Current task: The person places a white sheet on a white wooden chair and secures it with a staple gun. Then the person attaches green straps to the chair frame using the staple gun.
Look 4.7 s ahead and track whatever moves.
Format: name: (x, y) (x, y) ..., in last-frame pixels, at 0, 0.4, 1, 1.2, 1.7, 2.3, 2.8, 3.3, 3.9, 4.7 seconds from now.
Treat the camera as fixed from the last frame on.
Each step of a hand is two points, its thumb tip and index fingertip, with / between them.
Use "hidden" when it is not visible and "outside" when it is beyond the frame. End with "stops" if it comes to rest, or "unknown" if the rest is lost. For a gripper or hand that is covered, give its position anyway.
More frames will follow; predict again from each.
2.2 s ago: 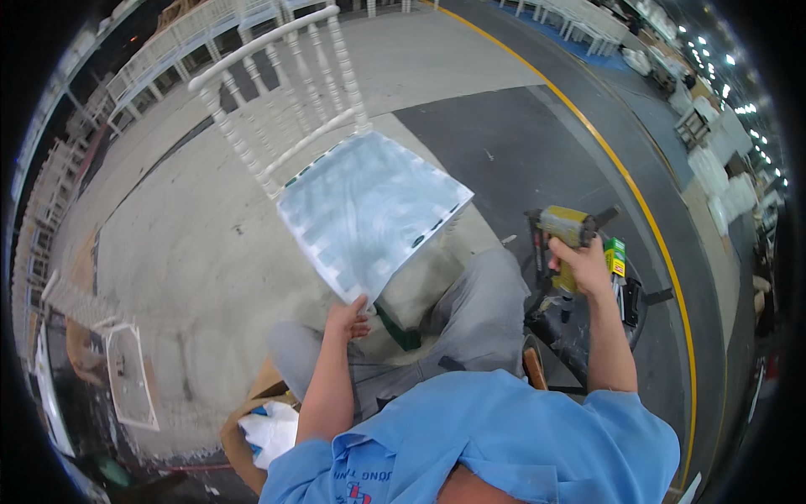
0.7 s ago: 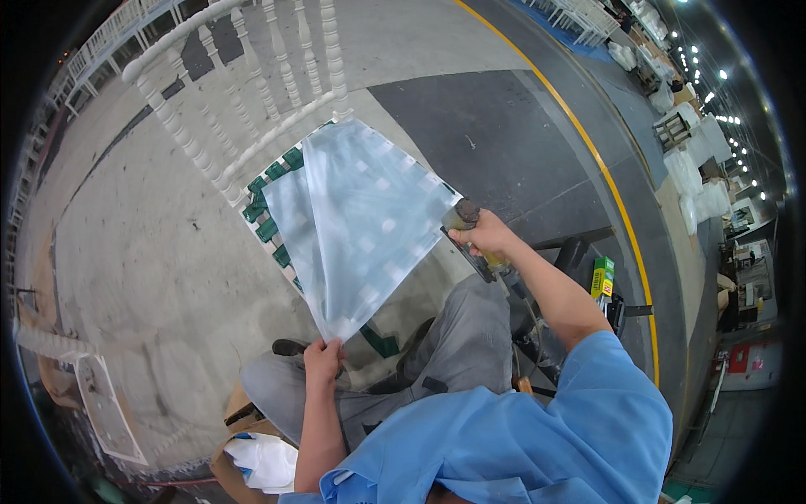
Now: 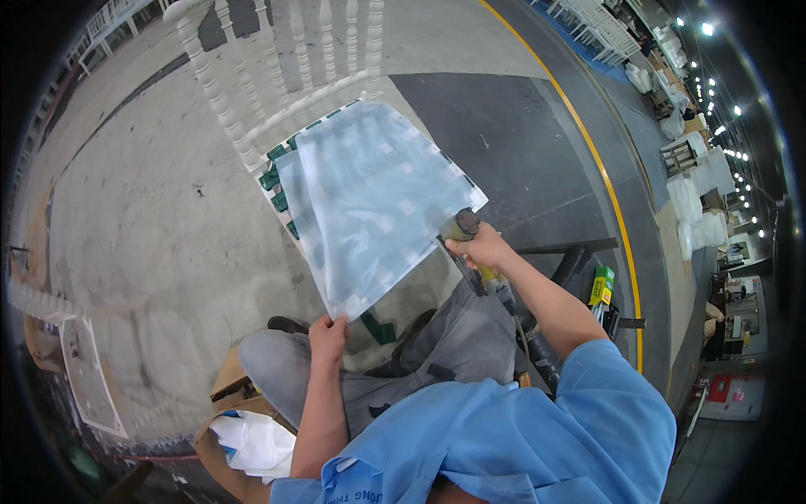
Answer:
white wooden spindle-back chair: (334, 145) (337, 149) (331, 147) (327, 154) (324, 149) (342, 146) (337, 148) (312, 141) (262, 189) (272, 224)
white fabric sheet: (371, 199) (373, 200) (367, 199) (363, 200) (357, 203) (368, 202) (367, 203) (351, 198) (323, 226) (345, 222)
yellow pneumatic staple gun: (471, 248) (448, 265) (420, 289) (401, 301) (508, 279) (668, 311) (572, 339) (575, 332) stops
left hand: (344, 315)/(344, 318) (347, 315)/(348, 318) (349, 313)/(350, 318) (349, 313)/(351, 319) (341, 313)/(341, 315) (288, 282)/(280, 273) (416, 288)/(419, 255) (292, 232)/(279, 232) (278, 275)/(294, 269) (360, 318)/(367, 327)
right hand: (447, 244)/(452, 243) (425, 264)/(431, 261) (397, 292)/(405, 285) (379, 305)/(388, 297) (497, 261)/(495, 255) (659, 298)/(655, 291) (573, 316)/(563, 324) (546, 273)/(547, 261) (392, 242)/(396, 246) (452, 256)/(454, 255)

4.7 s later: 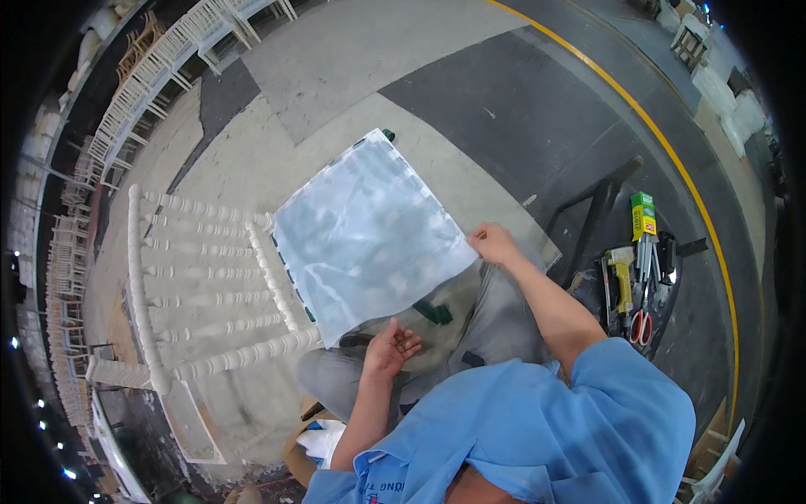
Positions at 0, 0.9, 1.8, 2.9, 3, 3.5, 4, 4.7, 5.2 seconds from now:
white fabric sheet: (368, 239) (368, 230) (369, 232) (366, 233) (369, 232) (363, 224) (367, 230) stops
left hand: (393, 318)/(405, 324) (332, 308)/(313, 308) (356, 308)/(371, 323) (338, 311)/(350, 318) (337, 310)/(346, 314) (322, 300)/(328, 296) (362, 313)/(362, 318) (464, 282)/(461, 250) (468, 280)/(466, 247)
right hand: (467, 237)/(472, 236) (478, 246)/(474, 240) (475, 254)/(473, 241) (463, 248)/(458, 234) (466, 246)/(458, 235) (463, 235)/(461, 232) (470, 248)/(466, 247) (598, 228)/(599, 224) (623, 276)/(630, 263)

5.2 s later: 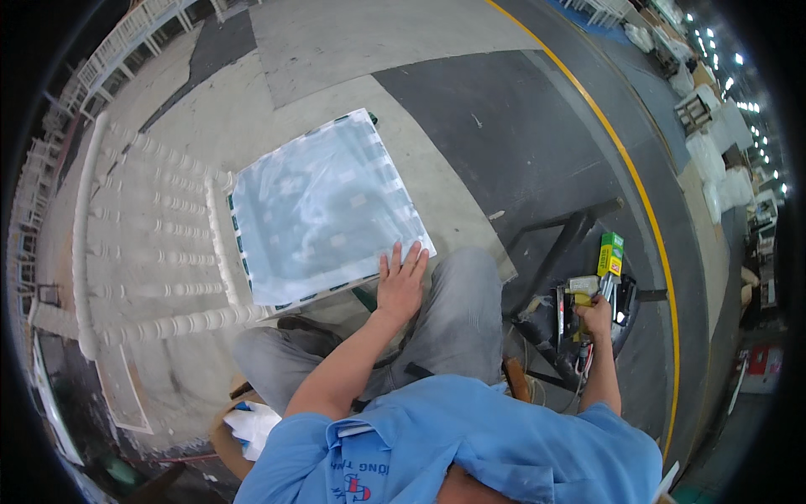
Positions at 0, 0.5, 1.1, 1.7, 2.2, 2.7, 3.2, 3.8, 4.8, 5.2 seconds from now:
white wooden spindle-back chair: (252, 236) (252, 236) (252, 236) (252, 236) (250, 235) (237, 226) (234, 230) (241, 222) stops
white fabric sheet: (325, 214) (323, 210) (320, 214) (319, 213) (319, 210) (297, 219) (290, 225) stops
yellow pneumatic staple gun: (577, 305) (462, 220) (445, 237) (443, 240) (441, 246) (386, 274) (373, 260) (345, 275) stops
left hand: (422, 282)/(427, 248) (429, 287)/(432, 250) (431, 290)/(434, 254) (333, 301)/(313, 291) (308, 271)/(313, 277) (266, 281)/(281, 285) (329, 277)/(330, 286) (338, 284)/(340, 289) (296, 280)/(305, 289) (300, 279)/(306, 288)
right hand: (577, 306)/(587, 295) (468, 244)/(454, 209) (457, 252)/(430, 232) (456, 254)/(429, 233) (455, 261)/(429, 239) (394, 294)/(371, 265) (392, 270)/(353, 250) (364, 264)/(334, 285) (367, 270)/(337, 285) (367, 270)/(336, 285)

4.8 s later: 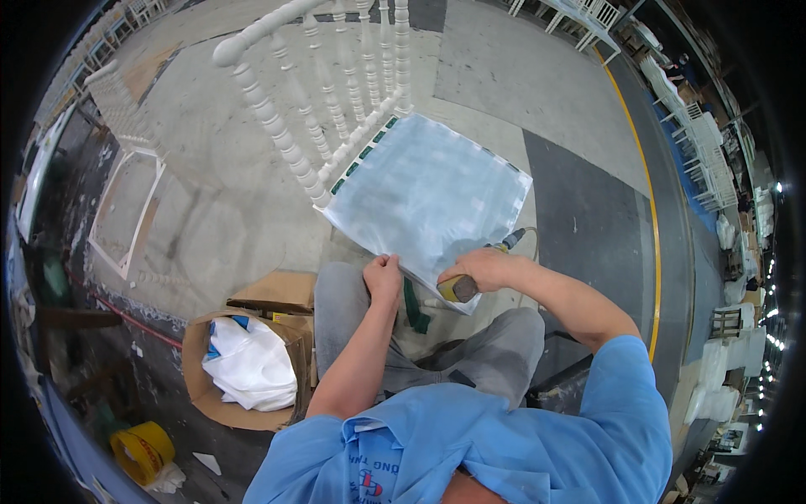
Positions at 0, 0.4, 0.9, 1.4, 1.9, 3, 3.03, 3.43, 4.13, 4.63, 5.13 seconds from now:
yellow pneumatic staple gun: (462, 283) (462, 284) (428, 255) (429, 255) (427, 259) (427, 264) (426, 265) (426, 260) (399, 233) (397, 228) (370, 214)
left hand: (397, 251)/(397, 264) (399, 252)/(398, 263) (398, 254)/(397, 261) (400, 256)/(398, 263) (384, 235)/(382, 251) (343, 210)/(349, 221) (348, 212)/(351, 224) (374, 230)/(369, 237) (374, 238)/(373, 240) (366, 224)/(362, 229) (349, 217)/(349, 222)
right hand: (474, 286)/(440, 281) (475, 287)/(440, 281) (443, 268)/(407, 259) (442, 266)/(408, 258) (439, 269)/(408, 259) (438, 277)/(407, 263) (437, 276)/(406, 263) (437, 273)/(405, 259) (415, 243)/(381, 233) (411, 238)/(377, 226) (390, 224)/(354, 214)

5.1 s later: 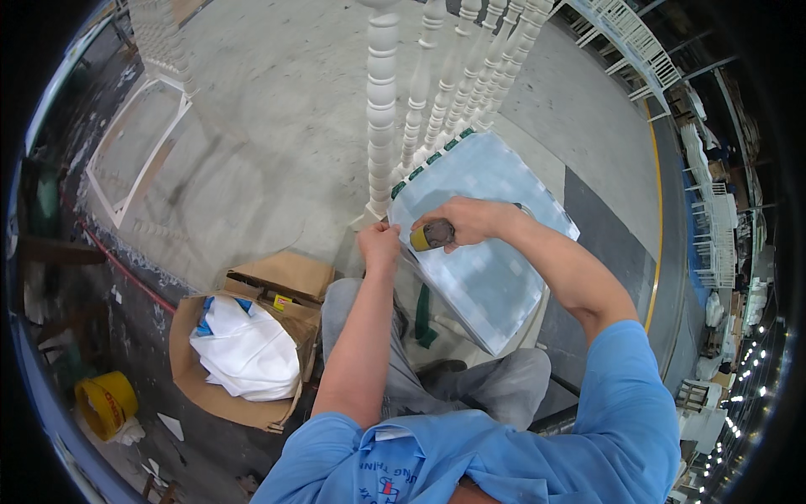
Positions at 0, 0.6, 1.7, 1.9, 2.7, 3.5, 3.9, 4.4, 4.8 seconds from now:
white fabric sheet: (486, 246) (485, 237) (488, 232) (489, 233) (484, 236) (484, 238) (483, 239) (474, 228) (503, 246)
yellow pneumatic staple gun: (435, 234) (487, 228) (485, 218) (485, 218) (488, 225) (416, 205) (412, 210) (517, 205) (686, 407)
left hand: (399, 223)/(398, 229) (395, 220)/(393, 226) (401, 226)/(392, 227) (405, 224)/(392, 223) (388, 221)/(385, 223) (392, 219)/(379, 225) (389, 220)/(380, 224) (387, 213)/(393, 210) (395, 202)/(404, 206)
right hand: (452, 251)/(415, 228) (474, 234)/(468, 225) (406, 216)/(400, 214) (402, 216)/(398, 213) (487, 231)/(499, 213) (429, 231)/(406, 206) (426, 232)/(396, 205) (510, 239)/(510, 194) (700, 396)/(694, 386)

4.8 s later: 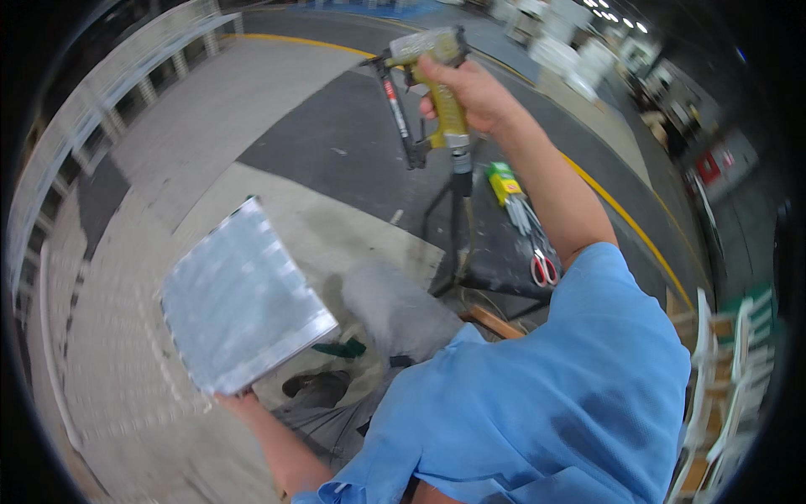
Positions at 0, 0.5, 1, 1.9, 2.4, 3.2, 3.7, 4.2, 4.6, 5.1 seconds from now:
white wooden spindle-back chair: (186, 334) (182, 329) (184, 324) (179, 193) (208, 185) (242, 156) (160, 139) (78, 127) (60, 141) (49, 146)
white fabric sheet: (243, 300) (246, 300) (239, 294) (244, 209) (252, 244) (278, 209) (189, 186) (94, 152) (70, 159) (56, 160)
yellow pneumatic staple gun: (428, 91) (501, 240) (509, 244) (509, 244) hidden hidden hidden hidden hidden hidden
left hand: (205, 389)/(215, 374) (210, 385)/(228, 394) (120, 443)/(124, 454) (90, 83)/(92, 77) (138, 251)/(129, 201) (50, 299)/(55, 293) (56, 342)/(59, 348) unknown
right hand: (414, 67)/(407, 74) (494, 217)/(493, 227) (489, 216)/(492, 204) (264, 150)/(262, 167) (252, 9)/(274, 7) outside/(374, 7) (204, 8)/(216, 11) unknown

